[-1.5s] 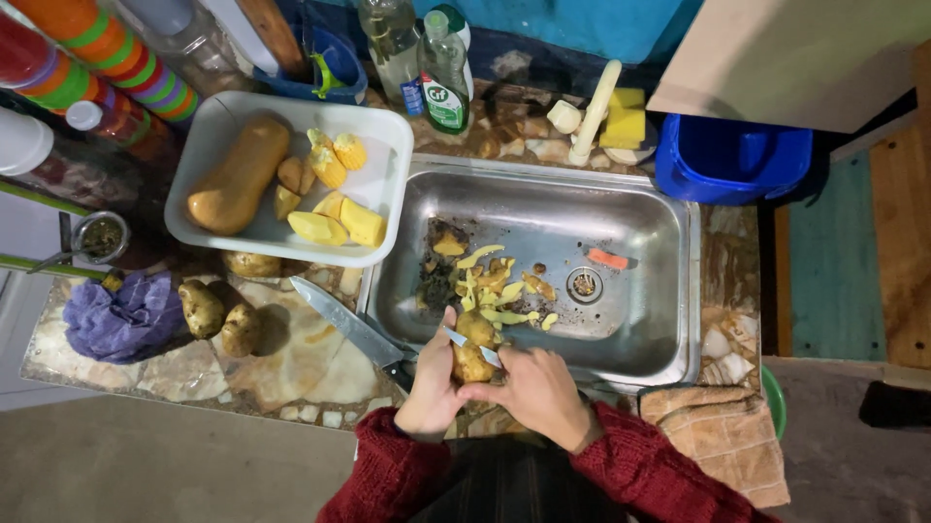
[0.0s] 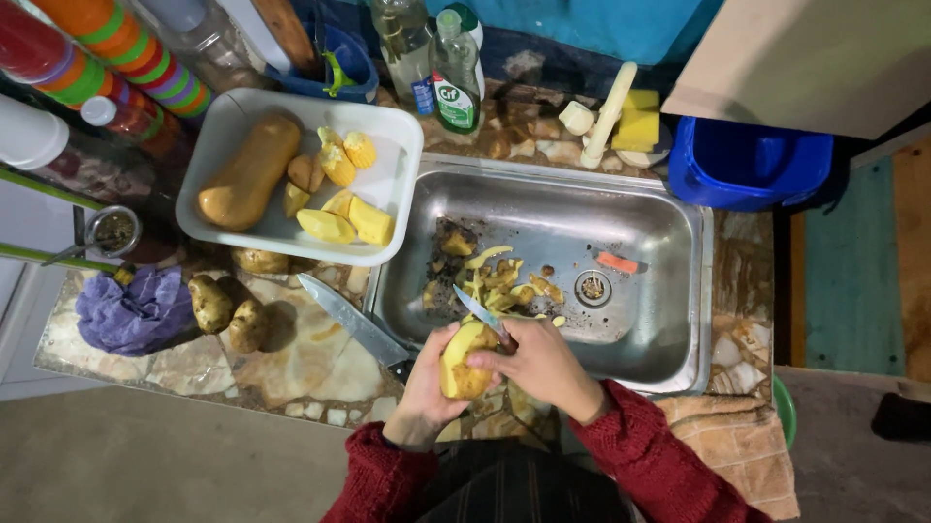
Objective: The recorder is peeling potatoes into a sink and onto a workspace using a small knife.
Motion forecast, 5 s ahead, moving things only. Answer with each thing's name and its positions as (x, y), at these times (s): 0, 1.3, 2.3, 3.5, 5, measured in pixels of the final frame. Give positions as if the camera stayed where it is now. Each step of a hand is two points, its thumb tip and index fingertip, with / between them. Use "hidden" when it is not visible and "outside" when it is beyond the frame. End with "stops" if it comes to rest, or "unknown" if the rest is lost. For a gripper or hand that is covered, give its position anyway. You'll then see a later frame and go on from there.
partly peeled potato: (468, 362) (476, 346) (448, 322) (473, 360) (467, 336)
small paring knife: (479, 311) (481, 318) (463, 341) (481, 315) (477, 330)
left hand: (452, 323)/(484, 330) (456, 309)/(483, 311) (421, 297)/(451, 297) (450, 327)/(487, 334) (445, 310)/(476, 307)
right hand: (471, 360)/(502, 351) (462, 390)/(509, 341) (471, 362)/(500, 378) (467, 385)/(511, 358) (463, 388)/(513, 361)

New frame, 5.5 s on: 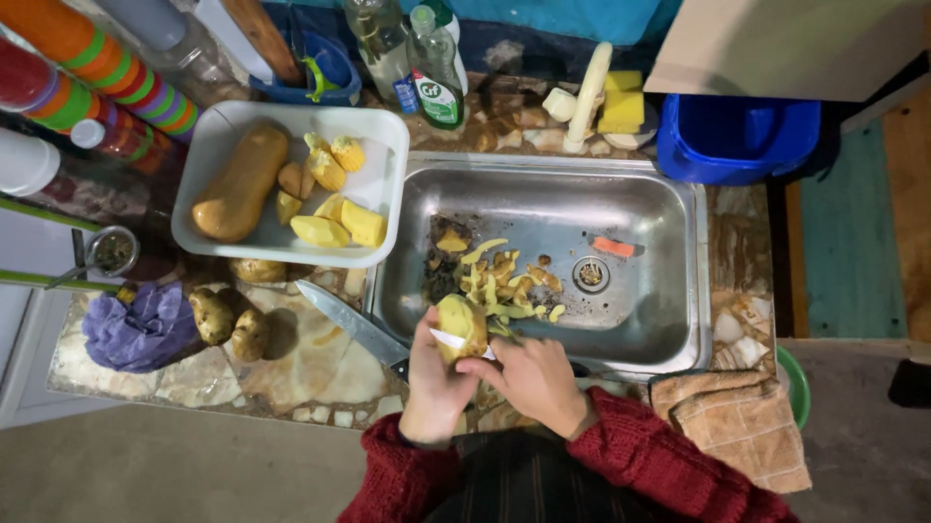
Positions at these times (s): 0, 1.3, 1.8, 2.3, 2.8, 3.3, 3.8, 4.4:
partly peeled potato: (460, 327) (450, 344) (466, 349) (466, 343) (464, 337) (465, 336) (454, 328) (465, 352)
small paring knife: (461, 344) (481, 299) (473, 316) (479, 310) (476, 308) (471, 333) (454, 337) (477, 310)
left hand: (434, 308)/(459, 303) (422, 312)/(456, 310) (444, 310)/(476, 317) (441, 307)/(470, 313) (445, 312)/(464, 307) (442, 303)/(464, 307) (428, 304)/(455, 306) (454, 319)/(475, 326)
right hand: (462, 370)/(504, 363) (474, 346)/(510, 343) (462, 400)/(511, 356) (461, 386)/(510, 348) (462, 380)/(506, 344) (465, 381)/(511, 371) (475, 347)/(497, 374) (469, 361)/(503, 347)

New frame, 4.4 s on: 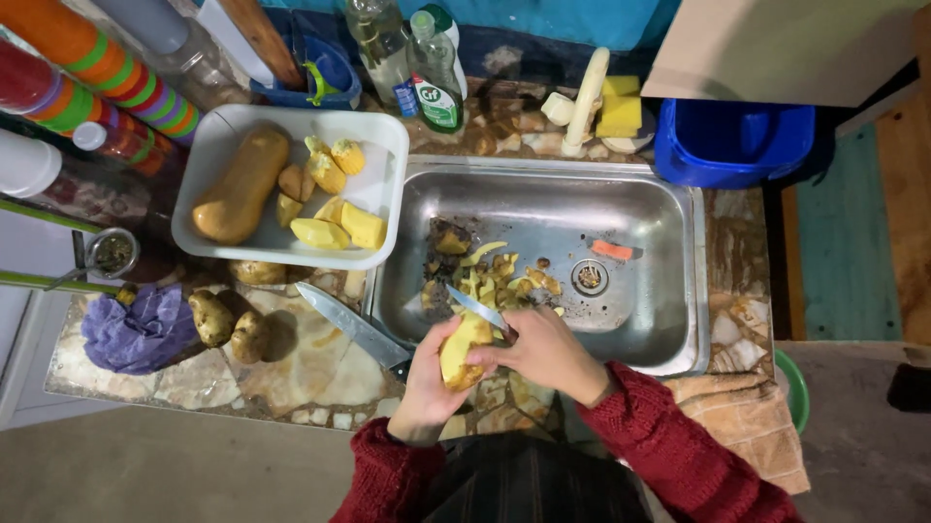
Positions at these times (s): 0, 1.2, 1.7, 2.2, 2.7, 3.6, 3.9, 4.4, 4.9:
partly peeled potato: (465, 350) (460, 327) (443, 329) (462, 340) (458, 324) (452, 339) stops
small paring knife: (477, 308) (459, 349) (468, 309) (465, 315) (448, 347) (463, 291) (461, 317) (461, 300) hidden
left hand: (454, 317)/(475, 325) (439, 315)/(460, 317) (420, 308)/(447, 305) (445, 309)/(469, 303) (434, 310)/(458, 303) (434, 312)/(466, 315) (431, 313)/(460, 313) (425, 309)/(455, 310) (423, 313)/(457, 312)
right hand: (469, 359)/(503, 345) (459, 371)/(497, 379) (470, 343)/(490, 346) (452, 381)/(502, 337) (451, 370)/(492, 376) (453, 386)/(494, 324) (454, 386)/(504, 352) (481, 316)/(493, 334) (482, 297)/(501, 341)

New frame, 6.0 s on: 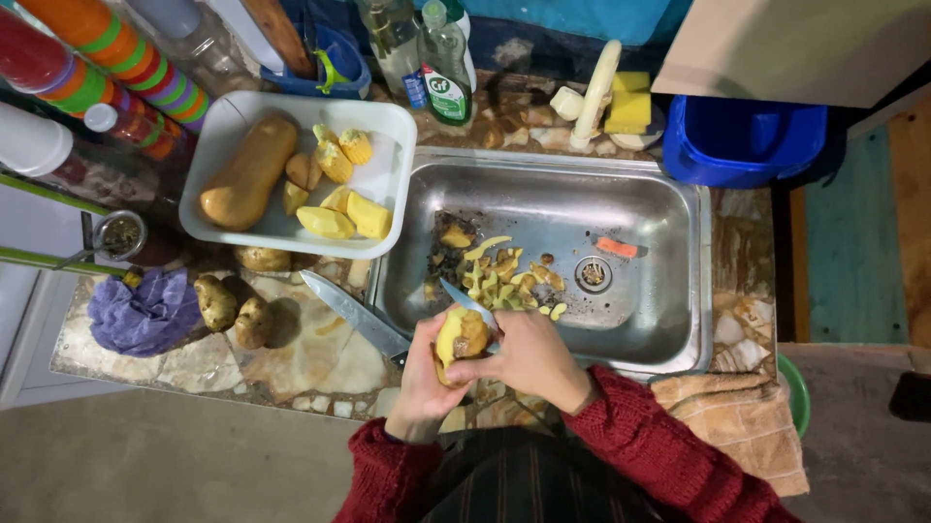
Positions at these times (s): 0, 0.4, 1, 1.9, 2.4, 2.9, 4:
small paring knife: (468, 304) (453, 336) (468, 311) (477, 307) (472, 325) (471, 325) (481, 300)
right hand: (450, 379)/(479, 335) (450, 366)/(494, 360) (454, 384)/(504, 339) (495, 317)/(507, 347) (464, 360)/(510, 355) (475, 345)/(507, 362) (462, 372)/(489, 339)

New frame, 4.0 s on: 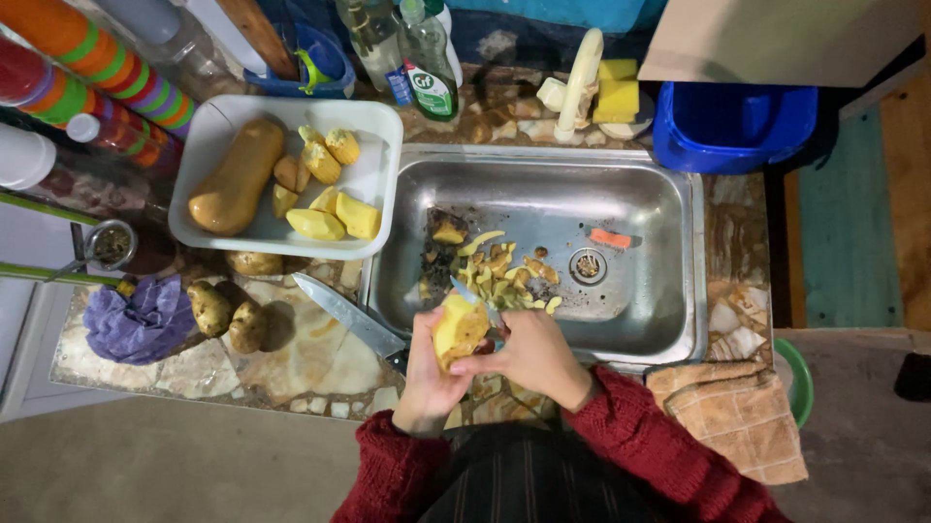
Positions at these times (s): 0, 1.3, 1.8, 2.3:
small paring knife: (474, 299) (458, 331) stops
left hand: (438, 310)/(467, 296) (433, 310)/(459, 290) (426, 306)/(446, 294) (432, 308)/(447, 298)
right hand: (457, 373)/(484, 339) (453, 368)/(494, 363) (458, 359)/(488, 350) (455, 364)/(496, 360)

